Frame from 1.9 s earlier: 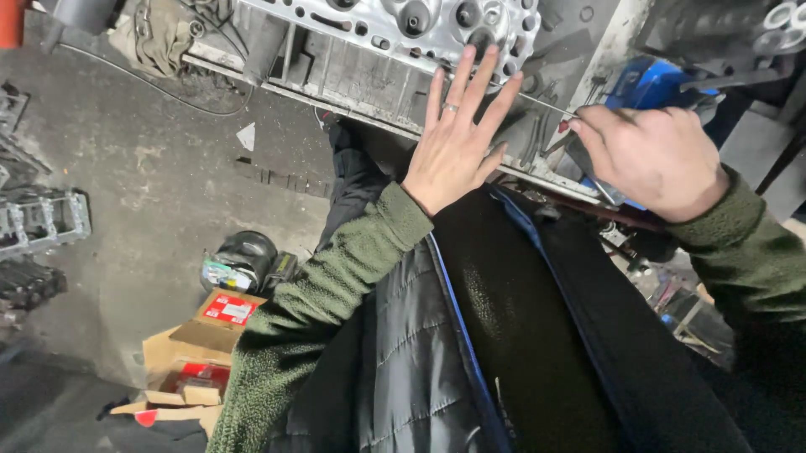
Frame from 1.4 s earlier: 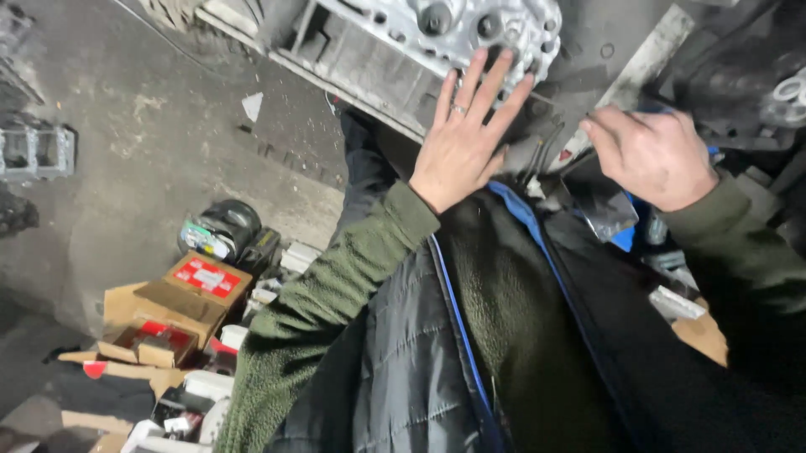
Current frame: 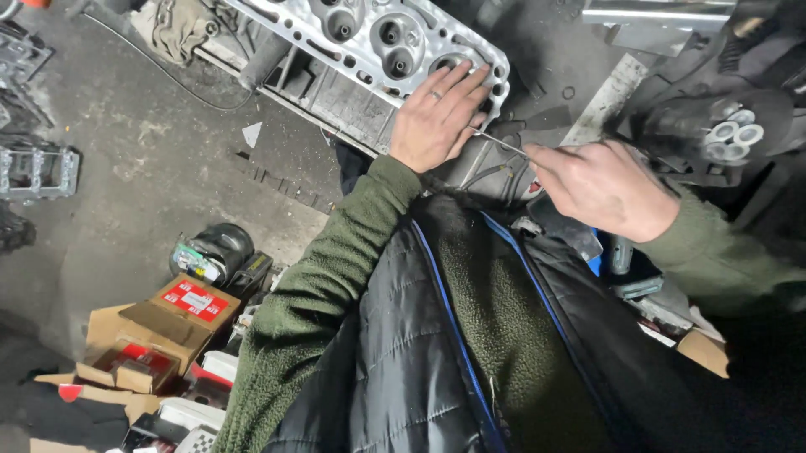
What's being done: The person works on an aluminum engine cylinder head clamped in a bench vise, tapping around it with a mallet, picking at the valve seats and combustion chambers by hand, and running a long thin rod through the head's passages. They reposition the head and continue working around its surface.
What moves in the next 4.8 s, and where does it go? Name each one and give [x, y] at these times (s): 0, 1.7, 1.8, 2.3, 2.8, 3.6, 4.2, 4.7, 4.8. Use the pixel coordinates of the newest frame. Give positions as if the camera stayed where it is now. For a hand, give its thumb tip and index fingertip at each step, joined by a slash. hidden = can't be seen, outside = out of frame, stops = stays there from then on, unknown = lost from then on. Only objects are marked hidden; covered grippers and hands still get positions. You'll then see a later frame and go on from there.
long thin metal rod: [499, 142] hidden outside outside outside outside outside stops
black-handled hammer: hidden hidden hidden [587, 124] [531, 261] [547, 297] [558, 236] [424, 147] [376, 119]
left hand: [482, 114]/[488, 83] outside outside outside outside [568, 199]/[572, 178] [509, 188]/[523, 172] [217, 46]/[230, 37] [188, 43]/[199, 32]
right hand: [542, 168]/[534, 145] [574, 87]/[574, 92] [547, 92]/[556, 99] [567, 117]/[578, 115] [511, 243]/[497, 255] [531, 281]/[523, 290] [536, 226]/[536, 226] [386, 133]/[382, 151] [341, 112]/[352, 107]

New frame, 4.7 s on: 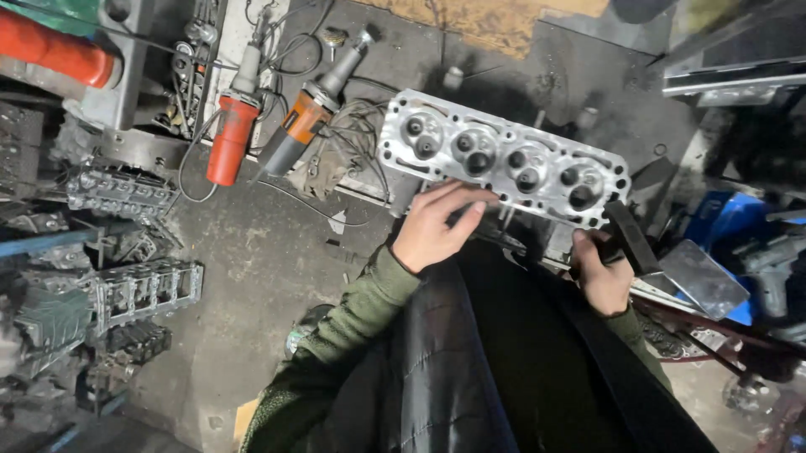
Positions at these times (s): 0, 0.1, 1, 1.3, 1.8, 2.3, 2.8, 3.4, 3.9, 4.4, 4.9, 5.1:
black-handled hammer: [622, 244] [582, 229] [476, 188] [460, 188] [455, 198] [468, 211] [466, 206] [446, 219] [453, 228] [481, 245] [530, 196] [535, 193]
orange and grey die grinder: [309, 116] [309, 116] [305, 127] [291, 128] [308, 109] [308, 105] [341, 107] [324, 101] stops
left hand: [481, 206]/[491, 197] [460, 208]/[470, 199] [289, 142]/[252, 116] [278, 141]/[240, 120] [310, 130]/[272, 111] [317, 136]/[271, 104] [345, 158]/[318, 113] [246, 107]/[239, 95] [284, 63]/[284, 67] [289, 54]/[266, 45] [465, 213]/[468, 202] [478, 222]/[480, 207]
right hand: [577, 234]/[572, 249] [545, 226]/[551, 219] [453, 192]/[464, 206] [446, 204]/[443, 200] [450, 217]/[452, 195] [456, 223]/[464, 208] [454, 223]/[457, 218] [446, 237]/[454, 210] [450, 246]/[459, 226] [474, 258]/[484, 250] [497, 222]/[495, 217] [497, 225]/[498, 213]

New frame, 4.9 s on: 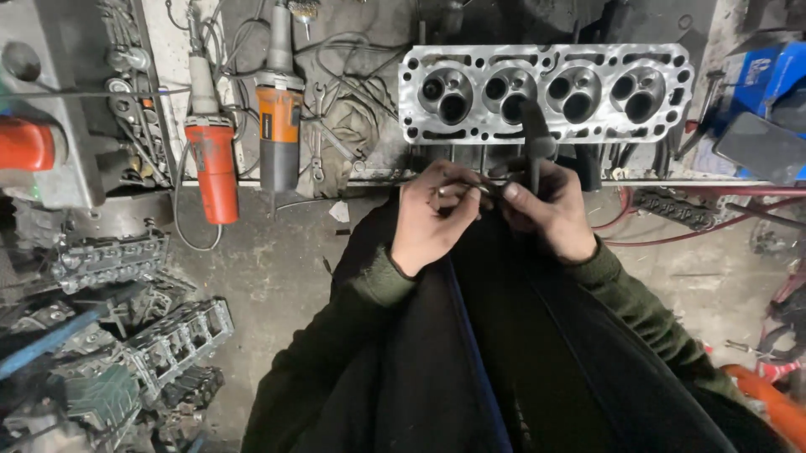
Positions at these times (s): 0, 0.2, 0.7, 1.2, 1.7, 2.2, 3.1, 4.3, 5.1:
black-handled hammer: [536, 148] [542, 145] [488, 133] [565, 82] [563, 65] [511, 77] [571, 58] [523, 62] [539, 61]
small steel punch: [469, 186] [479, 189] [467, 161] [444, 61] [458, 49] [458, 60] [453, 56] [452, 63] [471, 50]
left hand: [472, 191]/[472, 178] [490, 197]/[487, 180] [473, 179]/[466, 158] [448, 69]/[447, 53] [456, 63]/[449, 48] [457, 67]/[458, 56] [452, 58]/[458, 46] [454, 66]/[460, 50] [465, 68]/[465, 51]
right hand: [509, 188]/[505, 182] [510, 193]/[508, 178] [503, 171]/[497, 150] [551, 113]/[539, 137] [552, 104]/[556, 130] [524, 120]/[531, 126] [559, 80]/[569, 120] [516, 90]/[534, 114] [543, 101]/[563, 125]

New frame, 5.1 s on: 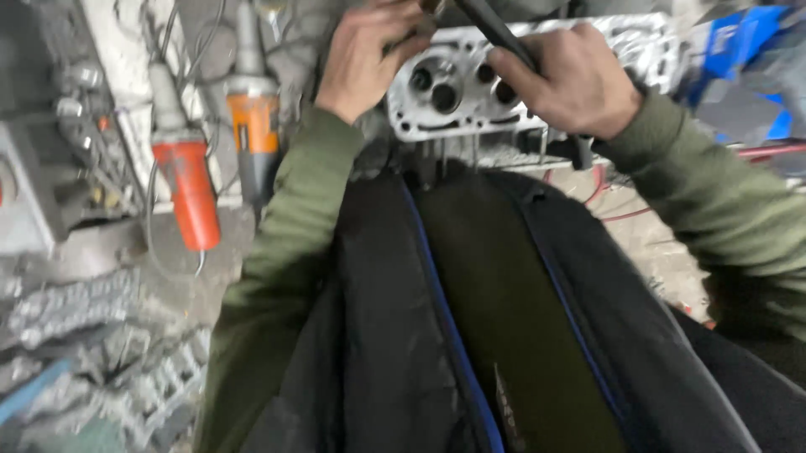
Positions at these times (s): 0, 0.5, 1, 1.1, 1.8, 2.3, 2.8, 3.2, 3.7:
black-handled hammer: [494, 28] [714, 151] [661, 155] [679, 155] [637, 140] [663, 142] [613, 123] [634, 127] [646, 127]
small steel punch: [424, 25] [532, 92] [560, 74] [565, 71] [568, 72] [570, 73] [560, 69] hidden hidden
left hand: [421, 44]/[418, 28] [535, 107]/[537, 86] [548, 82]/[539, 72] [553, 79]/[554, 68] [563, 85]/[555, 71] [566, 83]/[567, 68] [565, 81]/[565, 62] [569, 82]/[567, 66] [570, 81]/[567, 69]
right hand: [504, 67]/[528, 90] [716, 172]/[655, 213] [664, 169]/[625, 207] [673, 163]/[632, 205] [605, 141]/[599, 176] [653, 137]/[620, 176] [603, 135]/[599, 164] [617, 135]/[605, 168] [627, 137]/[605, 167]

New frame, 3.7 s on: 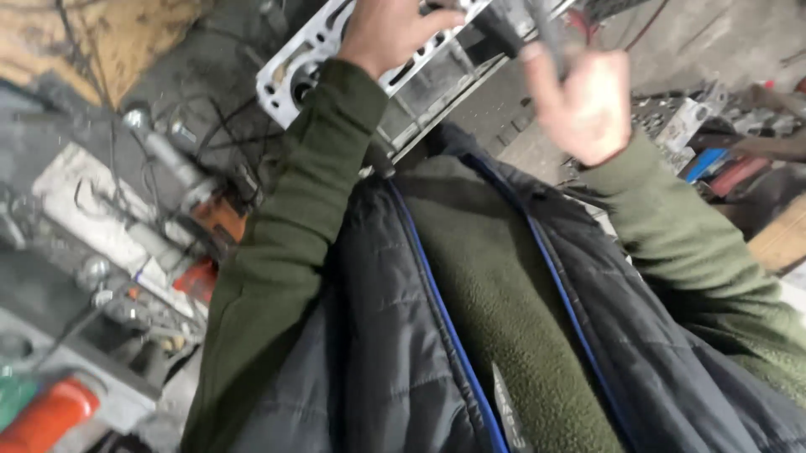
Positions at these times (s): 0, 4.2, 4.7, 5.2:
black-handled hammer: [547, 28] hidden hidden [650, 42]
right hand: [533, 56]/[538, 89] [543, 43]/[537, 65] [587, 20]/[585, 23] [619, 13]/[609, 52]

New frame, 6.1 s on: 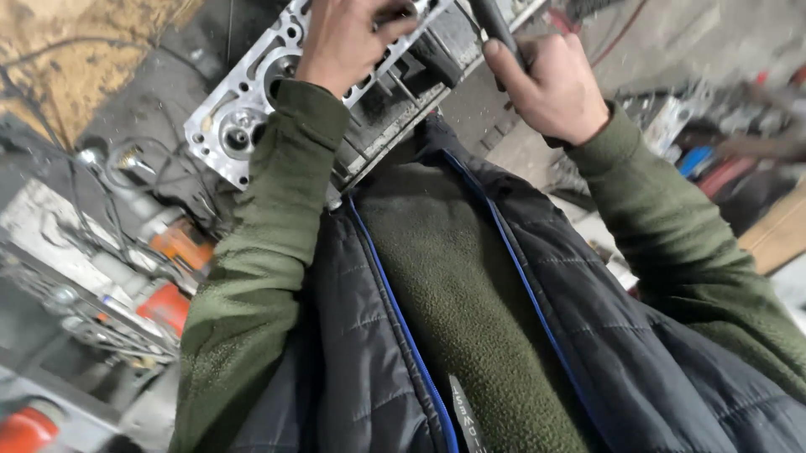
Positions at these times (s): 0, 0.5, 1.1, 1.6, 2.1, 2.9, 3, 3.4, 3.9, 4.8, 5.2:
black-handled hammer: [494, 23] [471, 30] [430, 37] outside [429, 43] outside outside outside outside [496, 21] outside
small steel punch: [401, 13] [389, 21] [375, 26] [374, 3] [372, 31] [394, 1] [393, 7] outside outside [405, 2] outside
aluminum cylinder head: [321, 65] [297, 70] stops
left hand: [410, 22]/[404, 1] [394, 37]/[383, 19] [388, 34]/[376, 15] [385, 13]/outside [394, 31]/[387, 16] [399, 18]/outside [400, 20]/outside [396, 10]/outside [400, 15]/outside [405, 9]/outside [401, 8]/outside
right hand: [496, 46]/[512, 85] [472, 49]/[497, 89] [457, 53]/[480, 84] outside/[521, 52] [460, 57]/[476, 89] outside/[537, 41] [517, 4]/[526, 52] [493, 6]/[511, 53] [485, 16]/[500, 64] [490, 30]/[504, 67] outside/[532, 42]

